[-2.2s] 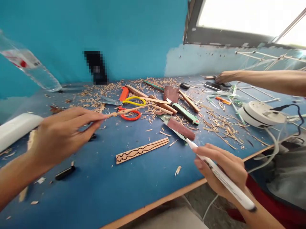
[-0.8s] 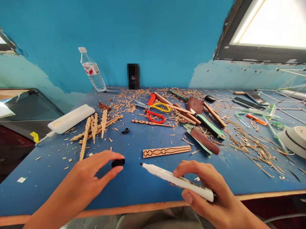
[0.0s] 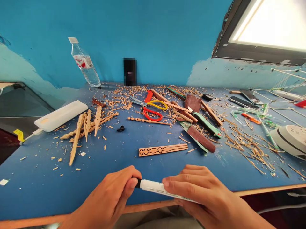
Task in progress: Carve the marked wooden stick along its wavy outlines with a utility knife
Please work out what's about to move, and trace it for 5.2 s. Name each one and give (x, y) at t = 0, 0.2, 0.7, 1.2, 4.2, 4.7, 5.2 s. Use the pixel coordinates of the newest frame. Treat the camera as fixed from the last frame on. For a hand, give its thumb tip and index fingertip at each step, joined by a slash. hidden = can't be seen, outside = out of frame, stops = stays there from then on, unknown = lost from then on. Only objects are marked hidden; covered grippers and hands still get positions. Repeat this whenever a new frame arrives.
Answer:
white marker pen: (170, 191) (167, 185) (169, 205) (190, 117) (199, 113) stops
black marker cap: (138, 183) (136, 181) (140, 204) (170, 107) (192, 106) stops
left hand: (135, 181)/(138, 187) (133, 170)/(134, 189) (131, 190)/(137, 207) (122, 124)/(122, 120) (138, 153)/(142, 148) stops
right hand: (179, 197)/(164, 188) (184, 190)/(168, 177) (172, 203)/(164, 213) (193, 121)/(188, 120) (190, 124)/(188, 124) unknown

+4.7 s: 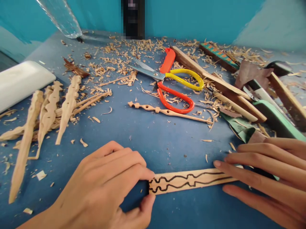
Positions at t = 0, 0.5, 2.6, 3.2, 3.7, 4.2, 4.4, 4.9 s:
flat wooden stick with black wavy outlines: (192, 180) (201, 198) hidden hidden hidden hidden hidden hidden
left hand: (144, 178)/(153, 177) (147, 205)/(163, 220) unknown

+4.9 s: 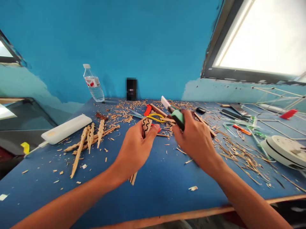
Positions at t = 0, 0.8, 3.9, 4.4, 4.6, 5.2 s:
flat wooden stick with black wavy outlines: (142, 141) (151, 158) (136, 151) (148, 147) (149, 144) (154, 128)
green and black utility knife: (178, 118) (177, 161) (178, 126) (175, 135) (179, 142) (179, 132)
left hand: (161, 125)/(150, 138) (178, 173)/(157, 170) unknown
right hand: (177, 126)/(180, 124) (171, 161)/(174, 161) (176, 130)/(175, 129) (172, 136)/(171, 136) (174, 144)/(170, 139) (176, 133)/(174, 131)

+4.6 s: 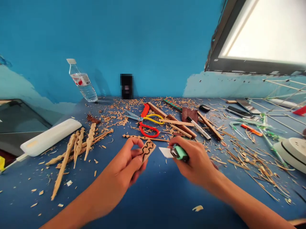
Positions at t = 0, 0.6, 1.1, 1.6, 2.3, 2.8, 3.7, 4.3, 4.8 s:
flat wooden stick with black wavy outlines: (144, 155) (146, 142) (143, 113) (143, 111) (145, 116) (142, 119) (139, 149) (147, 110) (150, 116)
green and black utility knife: (180, 152) (180, 145) (178, 106) (177, 101) (172, 111) (163, 117) (165, 113) (189, 108) (186, 111)
left hand: (144, 151)/(144, 153) (180, 157)/(158, 152) (178, 97)/(153, 119) (179, 101)/(149, 115) (172, 109)/(158, 114) (163, 107)/(154, 115) (170, 103)/(151, 123) (182, 99)/(168, 113) (188, 117)/(169, 114)
right hand: (174, 154)/(169, 148) (176, 146)/(173, 143) (171, 100)/(178, 105) (172, 102)/(175, 102) (168, 115)/(173, 114) (159, 119)/(161, 118) (164, 109)/(165, 107) (185, 113)/(185, 109) (182, 117)/(181, 113)

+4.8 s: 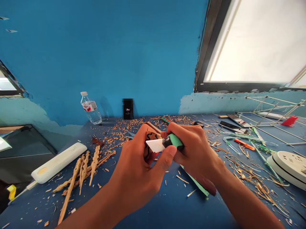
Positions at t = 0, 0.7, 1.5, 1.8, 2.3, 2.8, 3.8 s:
flat wooden stick with black wavy outlines: (149, 148) (149, 151) (150, 147) (149, 155) (147, 153) (148, 155) (142, 165)
green and black utility knife: (175, 141) (174, 142) (175, 146) (170, 143) (179, 135) (171, 144) (171, 150)
left hand: (174, 150)/(161, 149) (170, 144)/(156, 152) (186, 164)/(163, 158) (178, 147)/(159, 153) (182, 157)/(150, 154) (180, 154)/(161, 155) (181, 173)/(159, 167)
right hand: (173, 146)/(171, 144) (166, 138)/(172, 140) (168, 149)/(176, 149) (164, 143)/(169, 144) (173, 138)/(178, 138) (166, 146)/(173, 147) (168, 151)/(176, 151)

